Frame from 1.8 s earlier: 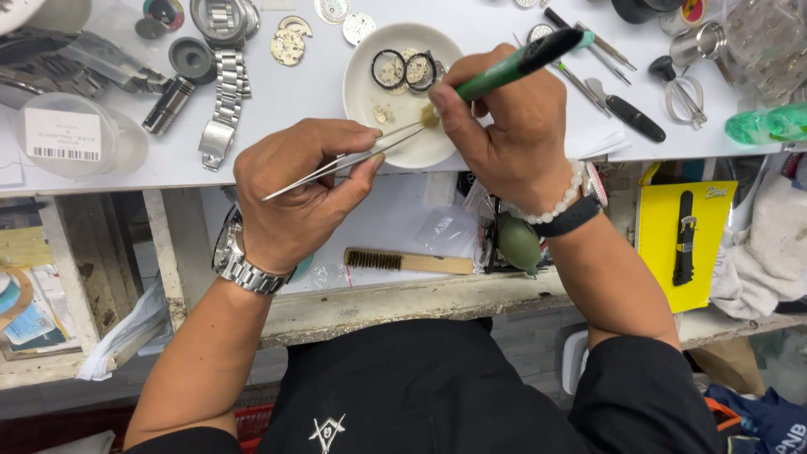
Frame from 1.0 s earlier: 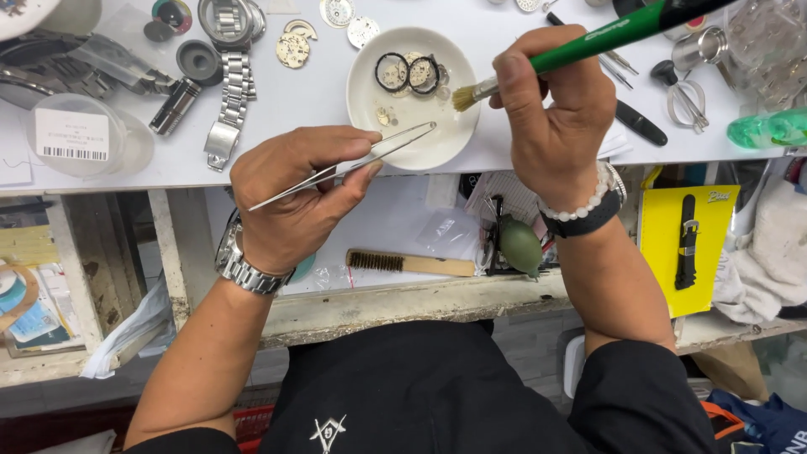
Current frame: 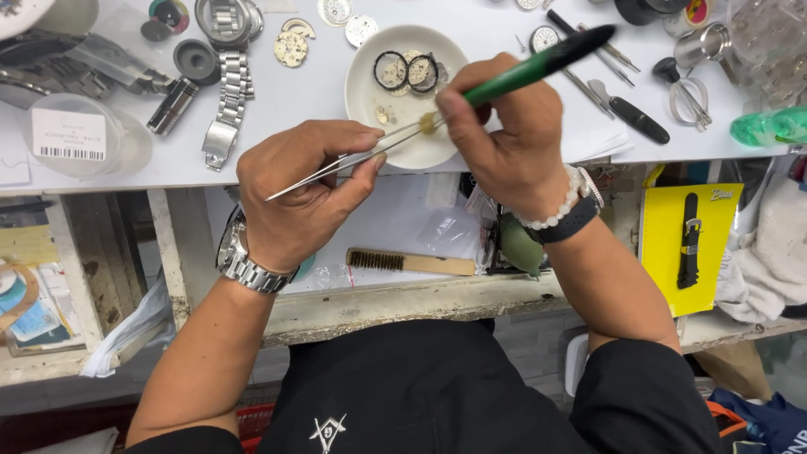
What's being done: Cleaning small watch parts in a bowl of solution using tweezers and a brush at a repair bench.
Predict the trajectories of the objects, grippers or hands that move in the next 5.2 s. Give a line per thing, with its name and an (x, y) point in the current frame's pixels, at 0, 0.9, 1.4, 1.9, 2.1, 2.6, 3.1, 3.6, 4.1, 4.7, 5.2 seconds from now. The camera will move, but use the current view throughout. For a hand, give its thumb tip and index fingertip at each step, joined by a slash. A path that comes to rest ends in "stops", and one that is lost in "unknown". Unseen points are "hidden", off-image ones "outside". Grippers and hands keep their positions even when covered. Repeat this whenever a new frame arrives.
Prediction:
steel tweezers: (344, 161) (343, 162) (349, 162) (389, 197) (357, 177) (374, 186) (369, 182) (339, 161) stops
green-handled brush: (517, 76) (517, 75) (585, 50) (596, 66) (593, 67) (587, 71) (542, 95) (564, 82) (570, 77) (538, 79) (508, 82)
left hand: (380, 156)/(369, 141) (382, 154)/(368, 140) (381, 156)/(371, 140) (404, 181)/(407, 186) (391, 172)/(390, 155) (392, 170)/(398, 178) (382, 175)/(400, 177) (382, 169)/(364, 139) (388, 150)/(367, 131) (384, 144)/(363, 134) (390, 147)/(367, 139)
right hand: (444, 94)/(446, 100) (442, 95)/(445, 98) (508, 57)/(502, 66) (515, 67)/(507, 76) (513, 69)/(506, 78) (508, 73)/(500, 79) (471, 93)/(466, 89) (489, 81)/(481, 86) (495, 78)/(488, 87) (465, 88)/(465, 95) (444, 92)/(452, 97)

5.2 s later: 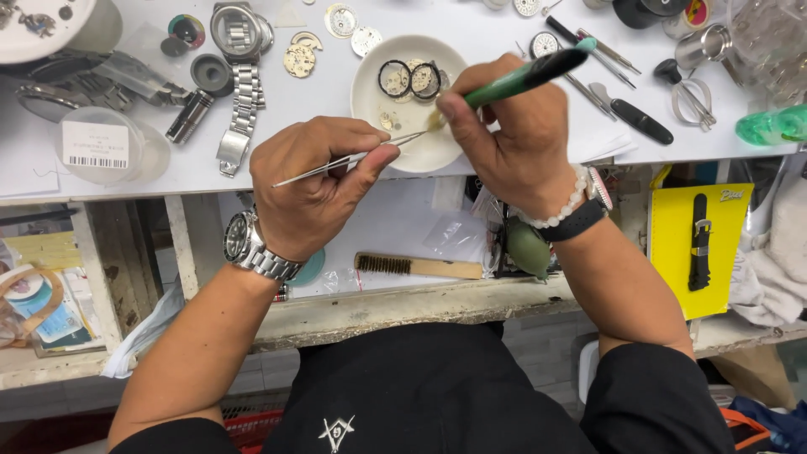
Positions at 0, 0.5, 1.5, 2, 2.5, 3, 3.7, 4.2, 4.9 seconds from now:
steel tweezers: (348, 159) (346, 157) (357, 182) (366, 185) (368, 182) (381, 186) (386, 200) stops
green-handled brush: (508, 84) (502, 89) (543, 69) (518, 70) (520, 73) (537, 57) (500, 77) (505, 65) (495, 71)
tiny silver watch wheel: hidden hidden (431, 131) (437, 129) (442, 127) (448, 125) hidden hidden hidden
left hand: (394, 149)/(372, 143) (394, 146)/(369, 139) (394, 181)/(381, 163) (400, 183)/(391, 172) (403, 181)/(397, 170) (408, 181)/(403, 170) (416, 187)/(400, 183) (416, 188)/(393, 187) (418, 187)/(399, 183)
right hand: (446, 96)/(455, 101) (440, 109)/(443, 108) (474, 87)/(473, 92) (455, 87)/(462, 90) (459, 88)/(466, 94) (482, 72)/(484, 78) (441, 103)/(442, 103) (454, 80)/(460, 85) (437, 99)/(446, 100)

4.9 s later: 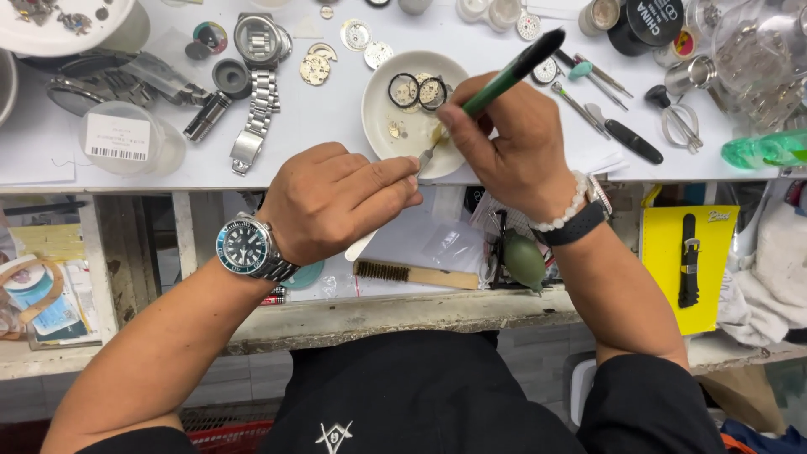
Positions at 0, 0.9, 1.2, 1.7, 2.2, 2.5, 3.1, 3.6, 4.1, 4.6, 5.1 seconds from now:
steel tweezers: (393, 197) (396, 193) (395, 195) (341, 167) (349, 165) (351, 165) (346, 171) (344, 163) stops
green-handled brush: (499, 84) (545, 61) (513, 75) (534, 104) (571, 79) (570, 80) (563, 76) (593, 62) (596, 74) (593, 72) (570, 75)
left hand: (423, 189)/(405, 185) (423, 186)/(408, 181) (422, 186)/(407, 181) (380, 172)/(360, 144) (386, 171)/(367, 142) (387, 167)/(369, 143) (386, 176)/(368, 148) (386, 168)/(365, 140) (392, 164)/(372, 136) (392, 161)/(375, 136) (385, 160)/(369, 139)
right hand: (444, 108)/(452, 110) (479, 78)/(484, 85) (462, 87)/(469, 93) (464, 121)/(460, 118) (500, 83)/(497, 91) (497, 86)/(494, 92) (486, 84)/(483, 89) (514, 67)/(508, 70) (521, 76)/(512, 77) (516, 75)/(509, 79) (489, 84)/(483, 81)

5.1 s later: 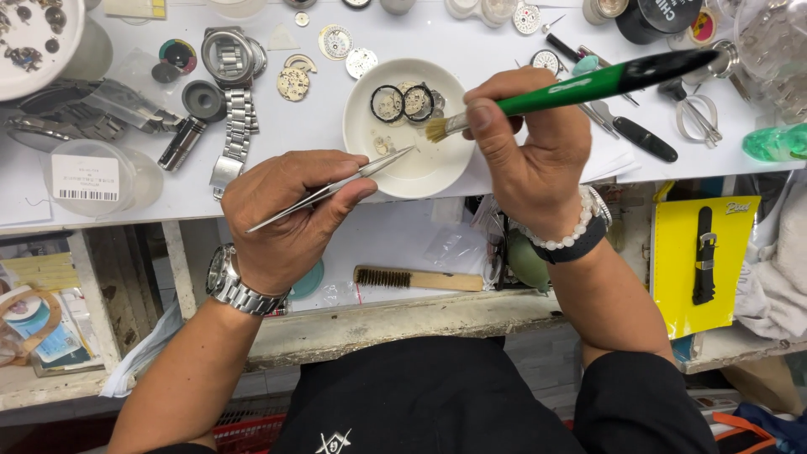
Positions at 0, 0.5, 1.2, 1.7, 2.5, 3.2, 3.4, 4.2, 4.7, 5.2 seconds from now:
steel tweezers: (330, 189) (333, 190) (306, 212) (306, 207) (336, 209) (351, 215) (354, 216) (370, 232) stops
green-handled brush: (571, 91) (490, 94) (482, 119) (497, 135) (564, 113) (501, 121) (500, 118) (519, 103) (507, 115) (529, 104)
left hand: (371, 188)/(352, 167) (374, 187)/(355, 168) (356, 207)/(326, 183) (355, 200)/(326, 178) (380, 207)/(358, 186) (385, 209)/(371, 200) (387, 212)/(373, 200) (398, 214)/(363, 230) (400, 215)/(368, 228) (400, 219)/(365, 235)
right hand: (481, 104)/(474, 98) (427, 114)/(434, 115) (415, 126)/(412, 109) (433, 134)/(426, 131) (481, 118)/(474, 112) (444, 129)/(443, 129) (445, 127)/(442, 131) (455, 119)/(450, 125) (441, 129)/(437, 131) (456, 117)/(458, 118)

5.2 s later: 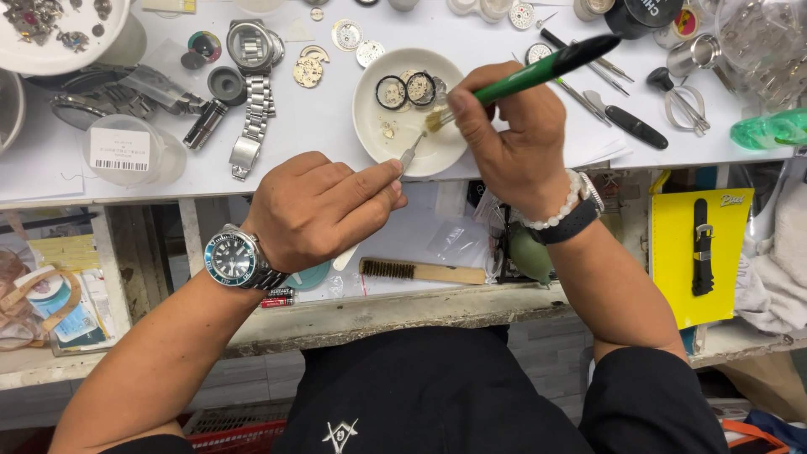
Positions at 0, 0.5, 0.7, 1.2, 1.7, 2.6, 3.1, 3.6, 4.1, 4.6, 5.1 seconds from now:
steel tweezers: (380, 201) (379, 202) (380, 202) (381, 203) (351, 159) (353, 166) (357, 165) (346, 160) (345, 162) (345, 162) (324, 147)
green-handled brush: (522, 79) (499, 87) (509, 87) (497, 95) (560, 85) (536, 102) (530, 109) (523, 102) (511, 104) (504, 107) (577, 89)
left hand: (405, 187)/(371, 202) (406, 187)/(370, 205) (404, 185)/(372, 204) (407, 188)/(376, 201) (390, 153)/(367, 140) (384, 171)/(368, 146) (389, 169)/(375, 145) (380, 155)/(362, 141) (380, 154)/(362, 143) (382, 154)/(361, 145) (352, 149)/(338, 137)
right hand: (456, 93)/(458, 96) (443, 100)/(445, 103) (450, 96)/(450, 100) (442, 107)/(439, 113) (500, 89)/(488, 96) (479, 103)/(470, 108) (474, 108)/(469, 111) (466, 98)/(457, 91) (456, 102)/(449, 107) (451, 114)/(445, 119) (520, 89)/(499, 92)

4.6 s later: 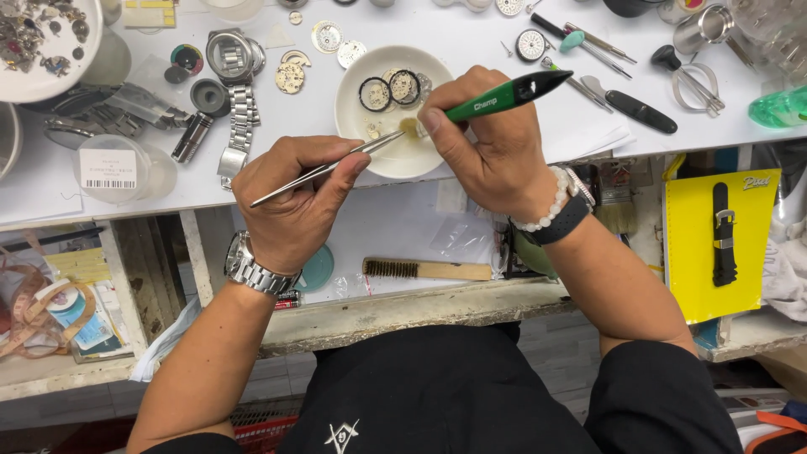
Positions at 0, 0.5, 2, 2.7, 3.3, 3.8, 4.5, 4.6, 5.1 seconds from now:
steel tweezers: (328, 168) (303, 155) (324, 156) (346, 195) (346, 186) (352, 192) (358, 200) (358, 199) (282, 170)
green-handled brush: (487, 102) (564, 79) (500, 110) (555, 86) (508, 112) (521, 97) (476, 76) (471, 73) (500, 98)
left hand: (364, 158)/(343, 150) (331, 155)/(317, 144) (360, 147)/(344, 139) (380, 190)/(367, 180) (376, 182)/(361, 168) (378, 184)/(366, 179) (384, 192)/(373, 185) (383, 190)/(372, 183) (319, 167)/(299, 146)
right hand: (431, 113)/(428, 118) (503, 82)/(483, 86) (446, 114)/(436, 115) (496, 85)/(480, 90) (455, 104)/(445, 108) (464, 96)/(454, 96) (425, 94)/(423, 96) (421, 98)/(422, 98) (430, 104)/(424, 97)

